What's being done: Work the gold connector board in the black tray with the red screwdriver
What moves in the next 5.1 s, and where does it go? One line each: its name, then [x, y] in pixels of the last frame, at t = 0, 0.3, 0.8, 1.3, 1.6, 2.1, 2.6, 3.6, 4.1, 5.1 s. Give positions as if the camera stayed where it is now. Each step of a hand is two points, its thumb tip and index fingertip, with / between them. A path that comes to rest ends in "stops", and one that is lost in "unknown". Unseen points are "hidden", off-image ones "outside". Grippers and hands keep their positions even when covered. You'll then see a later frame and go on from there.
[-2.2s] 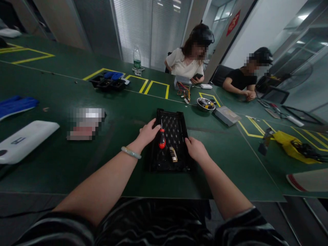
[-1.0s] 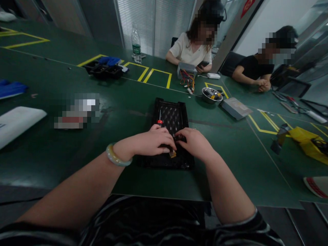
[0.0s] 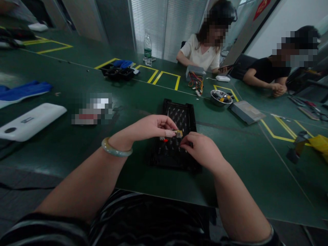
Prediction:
gold connector board: [177, 134] [179, 143] [175, 144] [167, 162] [166, 162] [166, 163] [165, 164] [170, 164] stops
red and black screwdriver: [166, 139] [166, 139] [166, 139] [166, 139] [166, 139] [166, 139] [166, 139] [166, 129] [221, 113] [222, 124]
left hand: [175, 135]/[176, 131] [176, 144]/[172, 137] [176, 137]/[175, 132] [167, 113]/[168, 114] [166, 115]/[168, 114] [166, 117]/[169, 115] [166, 117]/[169, 115] [161, 109]/[163, 107] [159, 108]/[161, 106] [177, 132]/[179, 125]
right hand: [183, 146]/[181, 147] [184, 142]/[180, 138] [177, 147]/[176, 143] [176, 164]/[174, 162] [171, 164]/[172, 161] [171, 161]/[173, 163] [172, 162]/[172, 164] [171, 135]/[160, 129] [230, 112]/[228, 105] [235, 115]/[228, 114]

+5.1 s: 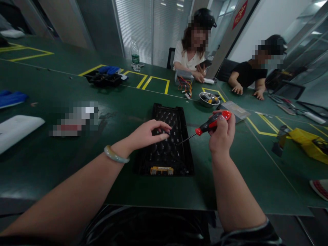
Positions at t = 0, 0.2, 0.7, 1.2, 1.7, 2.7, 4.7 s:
red and black screwdriver: [209, 125] [211, 125] [213, 125] [207, 127] [195, 130] [193, 127] [187, 139]
left hand: [167, 136]/[170, 129] [171, 151]/[176, 138] [173, 143]/[171, 140] [163, 143]/[162, 143] [154, 156]/[154, 156] [153, 164]/[151, 165] [153, 130]/[152, 122]
right hand: [220, 116]/[215, 115] [226, 115]/[219, 115] [234, 116]/[225, 115] [220, 120]/[216, 117] [194, 127]/[195, 120] [189, 128]/[191, 123] [180, 148]/[184, 124]

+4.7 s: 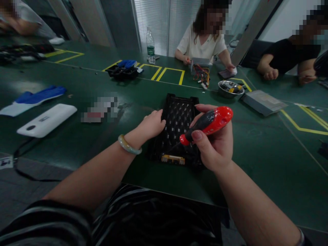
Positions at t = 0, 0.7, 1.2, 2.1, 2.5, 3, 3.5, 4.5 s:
red and black screwdriver: [201, 126] [197, 127] [197, 127] [197, 127] [196, 129] [185, 135] [193, 127] [197, 127]
left hand: [165, 120]/[165, 113] [167, 120]/[165, 108] [169, 141]/[167, 140] [165, 151]/[164, 150] [165, 150]/[164, 151] [166, 151]/[164, 150] [167, 147]/[163, 150] [166, 150]/[164, 150]
right hand: [193, 132]/[199, 107] [188, 133]/[194, 108] [189, 133]/[195, 108] [188, 136]/[196, 109] [187, 138]/[197, 108] [181, 147]/[184, 117] [189, 135]/[195, 106] [192, 133]/[200, 105]

